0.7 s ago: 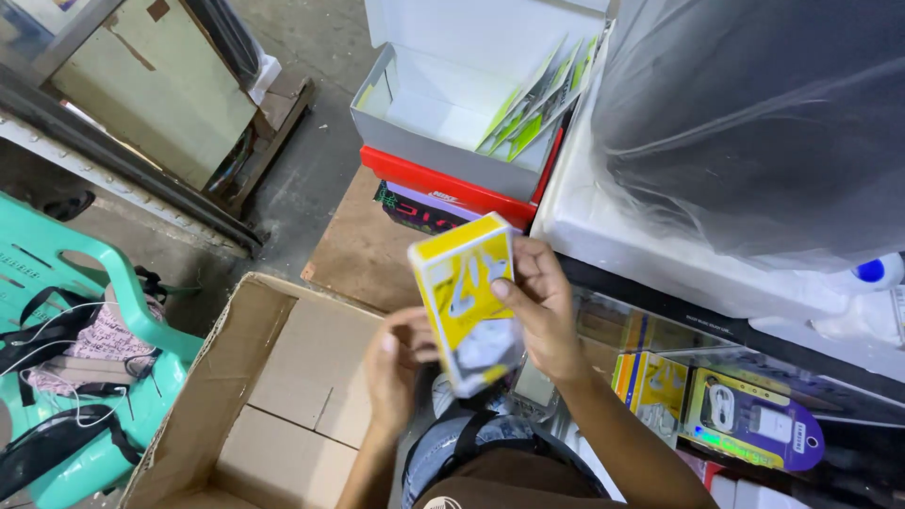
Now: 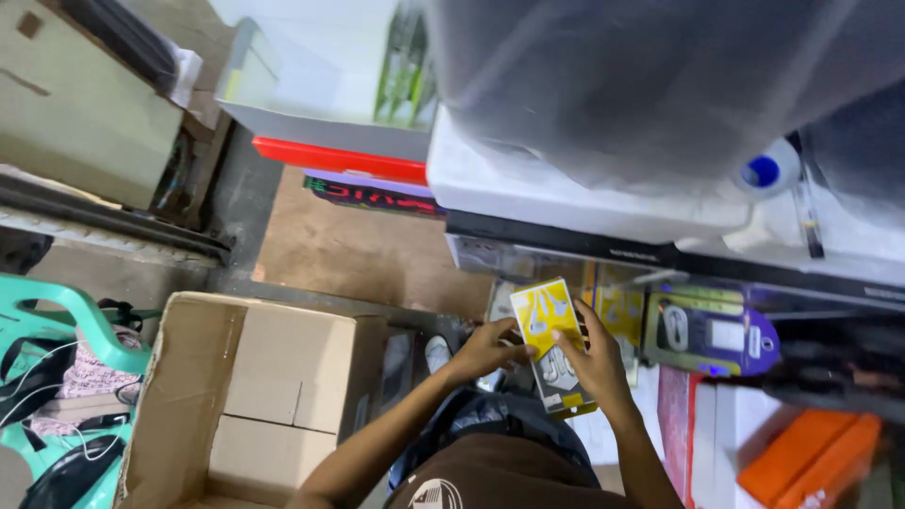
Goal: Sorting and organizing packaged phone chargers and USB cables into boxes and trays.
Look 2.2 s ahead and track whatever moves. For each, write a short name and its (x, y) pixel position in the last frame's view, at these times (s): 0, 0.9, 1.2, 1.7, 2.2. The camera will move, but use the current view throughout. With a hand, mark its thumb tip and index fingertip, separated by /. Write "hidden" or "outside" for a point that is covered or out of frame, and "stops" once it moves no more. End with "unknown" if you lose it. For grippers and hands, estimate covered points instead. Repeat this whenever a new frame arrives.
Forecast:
yellow and white cable box: (553, 348) (625, 328) (625, 326) (634, 337) (634, 337)
left hand: (531, 352)/(533, 335) (590, 322)/(586, 309) (590, 320)/(584, 308) (545, 316)/(540, 303) (430, 91)/(431, 66)
right hand: (555, 335)/(574, 301) (578, 370)/(606, 335) (579, 369)/(607, 334) (577, 331)/(578, 317) (477, 252)/(472, 241)

